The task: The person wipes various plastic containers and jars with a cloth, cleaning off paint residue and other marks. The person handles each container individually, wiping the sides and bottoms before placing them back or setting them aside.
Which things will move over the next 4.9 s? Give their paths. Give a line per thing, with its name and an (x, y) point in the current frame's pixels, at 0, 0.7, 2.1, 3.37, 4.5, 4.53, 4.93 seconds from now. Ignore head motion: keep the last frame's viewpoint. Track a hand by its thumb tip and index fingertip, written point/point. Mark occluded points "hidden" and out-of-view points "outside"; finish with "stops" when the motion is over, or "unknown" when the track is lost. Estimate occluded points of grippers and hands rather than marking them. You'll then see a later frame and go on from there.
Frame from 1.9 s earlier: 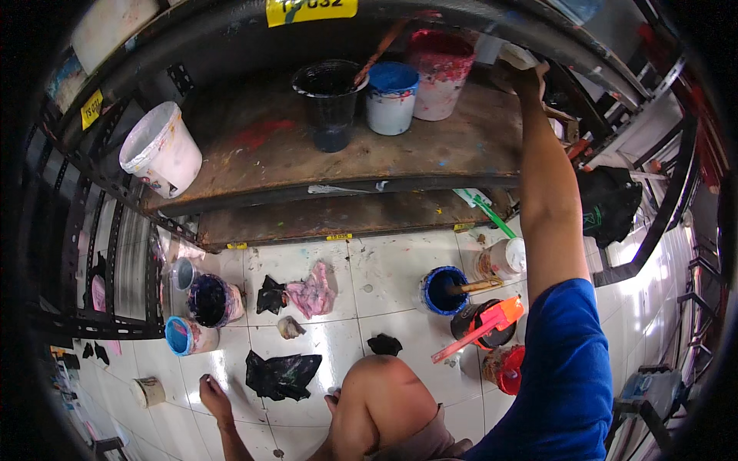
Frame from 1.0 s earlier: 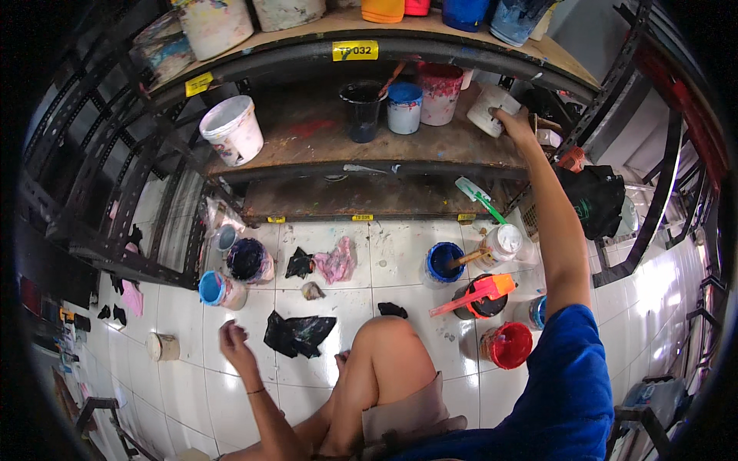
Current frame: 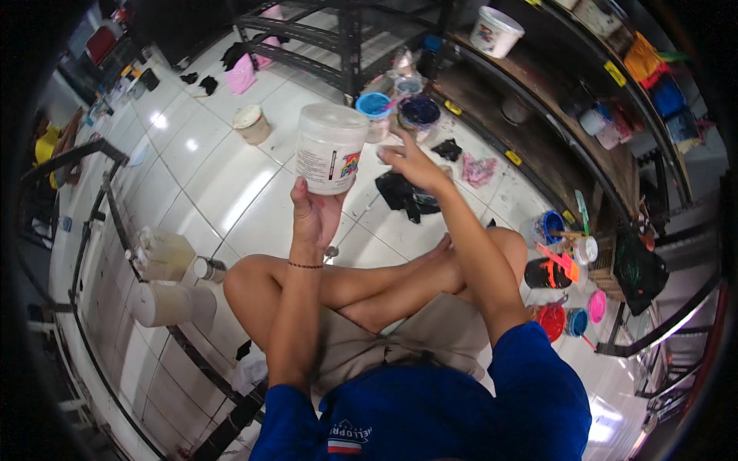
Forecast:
translucent white jar with text label: (330, 149) (347, 149) (378, 205) (379, 163) (378, 152) (378, 155) (377, 169)
black cloth: (394, 190) (364, 151) (373, 173) (418, 133) (414, 172) stops
left hand: (299, 172)/(327, 146) (351, 167)/(353, 151) (342, 198)/(375, 182) (353, 174)/(378, 155) (401, 184)/(386, 146) (403, 189)/(385, 145) (402, 206)/(386, 161)
right hand: (385, 161)/(398, 132) (373, 139)/(387, 126) (370, 159)/(365, 152) (426, 129)/(418, 117) (424, 139)/(414, 122) (422, 132)/(413, 114) (408, 123)/(403, 116)

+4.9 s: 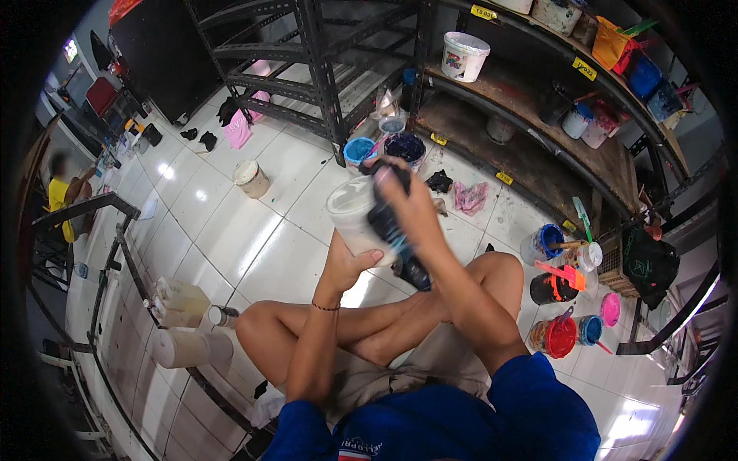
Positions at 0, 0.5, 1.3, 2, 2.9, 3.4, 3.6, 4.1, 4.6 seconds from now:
translucent white jar with text label: (359, 218) (355, 194) (374, 191) (358, 204) (263, 204) (218, 274) (210, 279) stops
black cloth: (390, 213) (389, 220) (403, 198) (412, 191) (365, 214) (407, 226) (398, 232) (373, 245) (372, 240)
left hand: (383, 250)/(368, 207) (373, 212)/(343, 197) (401, 232)/(355, 183) (402, 227)/(351, 191) (303, 212)/(258, 187) (230, 268)/(212, 283) (225, 272)/(228, 275) (361, 201)/(344, 161) (593, 341)/(607, 158)
right hand: (374, 175)/(373, 167) (393, 190)/(382, 187) (395, 177)/(405, 160) (391, 177)/(406, 159) (367, 195)/(351, 202) (402, 208)/(394, 219) (390, 221)/(385, 232) (373, 242)/(385, 234) (371, 238)/(375, 227)

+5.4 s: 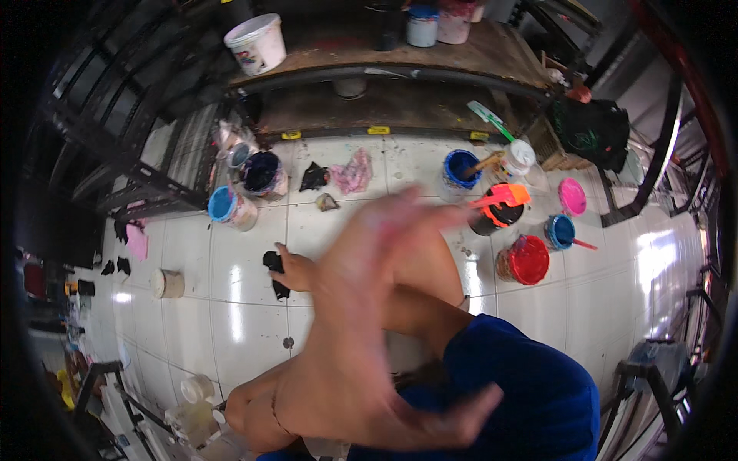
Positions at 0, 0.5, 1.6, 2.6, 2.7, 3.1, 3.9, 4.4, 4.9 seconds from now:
black cloth: (277, 273) (279, 293) stops
tall white jar with colourful label: (514, 161) (514, 161) (533, 128) (254, 276) (243, 284) (227, 301) (257, 283) (259, 317) (222, 315)
white screw lid: (521, 153) (521, 153) (553, 113) (273, 203) (247, 213) (180, 311) (157, 386) (168, 433) (214, 316)
left hand: (477, 371)/(378, 170) (237, 253)/(218, 237) (228, 323)/(225, 317) (305, 319)/(213, 274) (304, 317)/(206, 291) (218, 319)/(247, 267) (225, 309)/(254, 276) (213, 330)/(244, 276) (202, 330)/(218, 289)
right hand: (276, 283)/(280, 254) (271, 264)/(281, 240) (544, 119)/(562, 107) (308, 157)/(290, 146) (287, 161)/(268, 154) (242, 282)/(203, 208) (263, 337)/(176, 299) (272, 391)/(174, 329) (253, 291)/(227, 244)

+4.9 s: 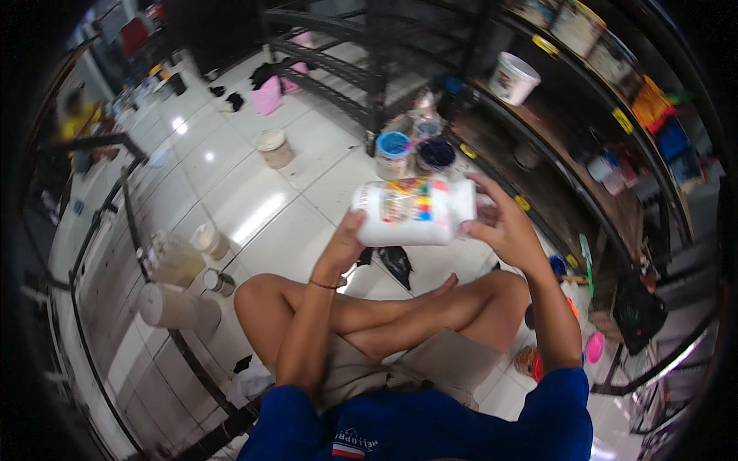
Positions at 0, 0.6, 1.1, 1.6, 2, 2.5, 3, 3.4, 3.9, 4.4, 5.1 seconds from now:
tall white jar with colourful label: (409, 212) (405, 223) (383, 201) (286, 147) (265, 122) (300, 99) stops
white screw lid: (466, 209) (443, 202) (431, 199) (284, 129) (260, 105) (297, 82) stops
small beige tub: (274, 149) (274, 149) (274, 149) (274, 149) (274, 149) (310, 128) stops
left hand: (359, 204)/(381, 193) (383, 260)/(370, 184) (356, 243)/(343, 189) (305, 169)/(280, 152) (282, 134)/(257, 130) (312, 115)/(292, 110) (331, 188)/(315, 181) (302, 209)/(299, 189) (209, 228)/(202, 213) (254, 255)/(248, 242) (258, 259)/(250, 248)
right hand: (465, 221)/(469, 180) (460, 194)/(434, 225) (430, 189)/(441, 196) (393, 199)/(410, 164) (430, 235)/(439, 210) (429, 236)/(437, 214) (421, 233)/(430, 212) (420, 224)/(430, 210) (424, 211)/(438, 188) (448, 233)/(461, 223) (437, 236)/(454, 223)

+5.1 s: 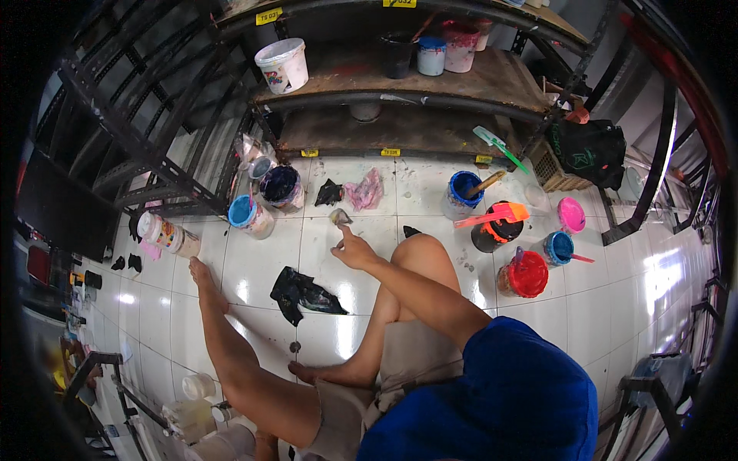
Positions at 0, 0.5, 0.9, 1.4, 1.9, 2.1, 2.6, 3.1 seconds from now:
white paint tub with colourful logo: (283, 66) (283, 66) (283, 66) (283, 66) (278, 69) (278, 74) (290, 203) (309, 249)
left hand: (234, 375)/(224, 371) (243, 388)/(233, 383) (242, 391)/(232, 387) (225, 380)/(210, 376) (218, 381)/(205, 376) (210, 383)/(197, 376) (181, 344)/(163, 334) (129, 412)/(117, 366)
right hand: (334, 251)/(342, 226) (337, 255)/(345, 229) (333, 248)/(340, 222) (301, 78)/(335, 45) (281, 81)/(298, 47) (281, 85)/(308, 53) (306, 207)/(303, 201) (310, 255)/(327, 232)

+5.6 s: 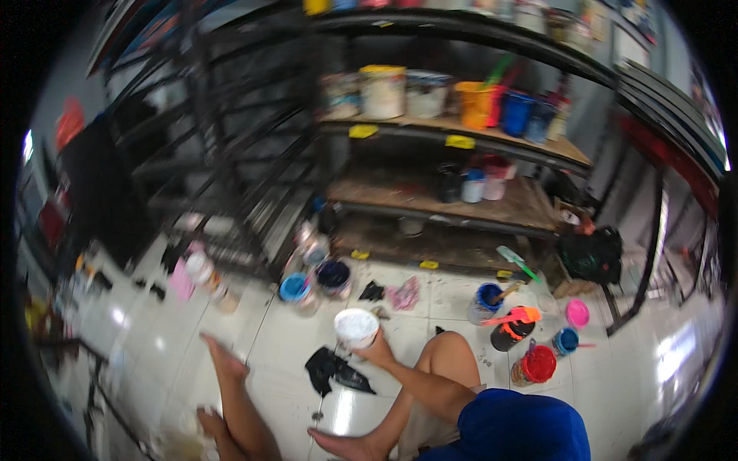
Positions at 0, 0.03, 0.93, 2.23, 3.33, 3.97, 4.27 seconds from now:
white paint tub with colourful logo: (356, 330) (358, 330) (351, 332) (342, 334) (373, 333) (365, 329) (358, 331)
left hand: (213, 408)/(200, 403) (216, 413)/(202, 409) (221, 409)/(214, 412) (191, 386)/(194, 384) outside/(169, 412) outside/(176, 415) unknown
right hand: (353, 350)/(375, 321) (354, 350)/(374, 322) (358, 338)/(360, 324) (350, 340)/(354, 316) (366, 349)/(382, 313) stops

